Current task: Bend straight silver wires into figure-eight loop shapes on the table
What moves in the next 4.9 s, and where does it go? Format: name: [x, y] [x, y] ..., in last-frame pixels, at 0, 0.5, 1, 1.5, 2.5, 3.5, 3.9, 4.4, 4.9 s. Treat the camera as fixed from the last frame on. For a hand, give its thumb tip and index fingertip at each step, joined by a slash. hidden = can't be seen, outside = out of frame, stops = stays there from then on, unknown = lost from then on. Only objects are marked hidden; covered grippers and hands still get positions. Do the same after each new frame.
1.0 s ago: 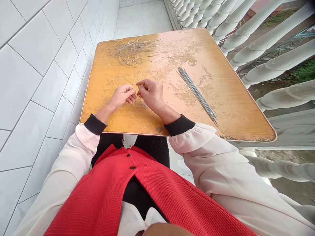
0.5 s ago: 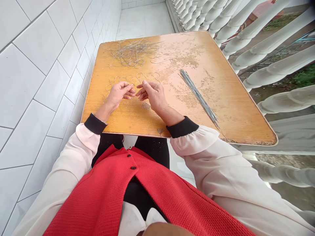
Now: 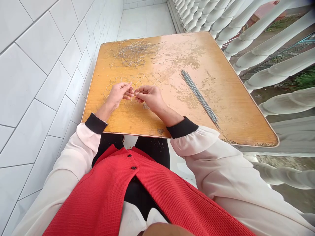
thin silver wire: [134, 92] [134, 91] [133, 93] [132, 95] [120, 83] [114, 100] [115, 96] stops
left hand: [134, 80]/[132, 89] [135, 84]/[133, 90] [134, 79]/[133, 88] [133, 78]/[132, 88] [120, 78]/[119, 85] [111, 108]/[112, 97] [112, 108]/[112, 97] [91, 71]/[97, 71] [97, 76]/[98, 76]
right hand: [134, 95]/[135, 94] [132, 92]/[135, 94] [132, 96]/[135, 99] [129, 96]/[134, 99] [129, 102]/[128, 101] [121, 118]/[116, 108] [118, 121]/[115, 106] [130, 94]/[131, 104] [147, 74]/[146, 75]

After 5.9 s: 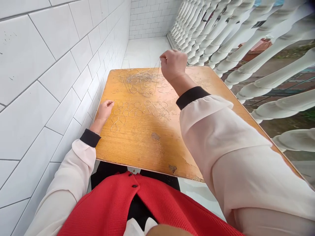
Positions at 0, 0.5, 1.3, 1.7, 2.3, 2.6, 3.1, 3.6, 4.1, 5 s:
thin silver wire: [158, 74] [153, 85] [144, 107] [137, 115] [143, 123] [145, 124] [150, 119] [143, 116] [144, 119] [144, 119]
left hand: [114, 103]/[114, 103] [116, 101]/[116, 101] [130, 118]/[134, 122] [129, 118]/[133, 121] [136, 133]/[141, 137] [135, 136]/[140, 139] [147, 125]/[151, 128] [139, 118]/[143, 120] [140, 122]/[146, 123] [143, 124]/[148, 125]

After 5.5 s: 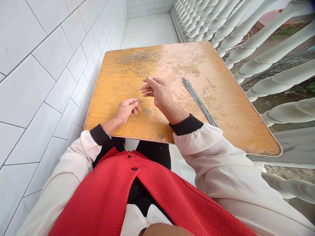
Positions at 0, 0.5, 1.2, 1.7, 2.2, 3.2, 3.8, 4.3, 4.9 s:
thin silver wire: [138, 98] [140, 97] [140, 96] [140, 95] [140, 94] [151, 99] [143, 101] [142, 102] [140, 91]
left hand: [138, 103]/[142, 103] [139, 104]/[143, 105] [138, 102]/[140, 103] [137, 104]/[142, 104] [138, 103]/[142, 105] [143, 117]/[147, 120] [140, 116]/[143, 118] [119, 89]/[124, 85] [128, 85]/[128, 88]
right hand: [144, 79]/[144, 86] [142, 85]/[141, 89] [137, 88]/[142, 91] [138, 89]/[142, 92] [138, 89]/[143, 92] [158, 73]/[161, 75] [140, 83]/[139, 87] [134, 94]/[133, 97] [136, 84]/[137, 90]

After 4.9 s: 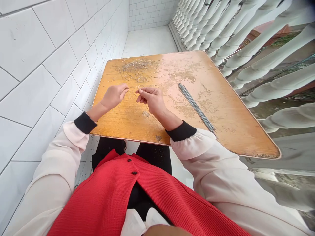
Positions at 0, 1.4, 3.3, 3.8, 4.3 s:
thin silver wire: [138, 96] [137, 103] [137, 106] [138, 105] [136, 104]
left hand: [128, 90]/[127, 93] [139, 98]/[136, 98] [138, 98]/[135, 99] [137, 97]/[135, 100] [137, 100]/[135, 101]
right hand: [135, 89]/[136, 95] [135, 94]/[140, 97] [136, 94]/[138, 95] [136, 92]/[137, 94] [137, 96]/[139, 97]

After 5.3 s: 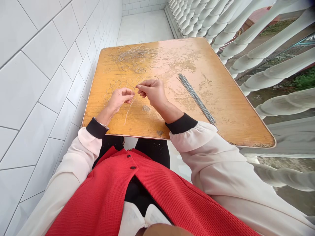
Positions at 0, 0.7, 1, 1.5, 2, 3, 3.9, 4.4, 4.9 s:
thin silver wire: [132, 100] [133, 100] [133, 97] [123, 86] [127, 88] [130, 92] [132, 93] [132, 91] [130, 91]
left hand: [134, 97]/[134, 95] [136, 91]/[134, 95] [137, 99]/[135, 94] [121, 84]/[119, 83] [126, 85]/[123, 84] [128, 88]/[128, 85] [130, 89]/[129, 85] [131, 87]/[131, 87] [128, 88]/[129, 90]
right hand: [135, 87]/[137, 90] [138, 85]/[137, 89] [135, 83]/[136, 88] [126, 99]/[123, 91] [137, 78]/[131, 88] [129, 94]/[129, 92] [130, 94]/[131, 97] [132, 95]/[131, 93] [130, 90]/[129, 92]

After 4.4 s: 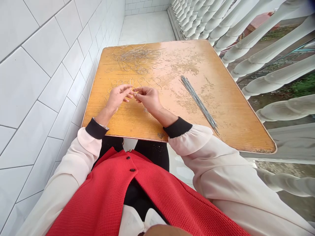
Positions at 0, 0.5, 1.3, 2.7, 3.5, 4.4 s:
thin silver wire: [133, 91] [131, 91] [134, 93] [135, 97] [135, 98] [137, 99]
left hand: [133, 87]/[133, 87] [129, 88]/[130, 91] [132, 90]/[132, 93] [134, 95]/[134, 98] [135, 96]/[133, 101] [136, 98]/[136, 101]
right hand: [133, 95]/[132, 93] [131, 90]/[131, 92] [132, 91]/[133, 94] [135, 90]/[136, 93] [137, 83]/[137, 91] [140, 86]/[136, 90]

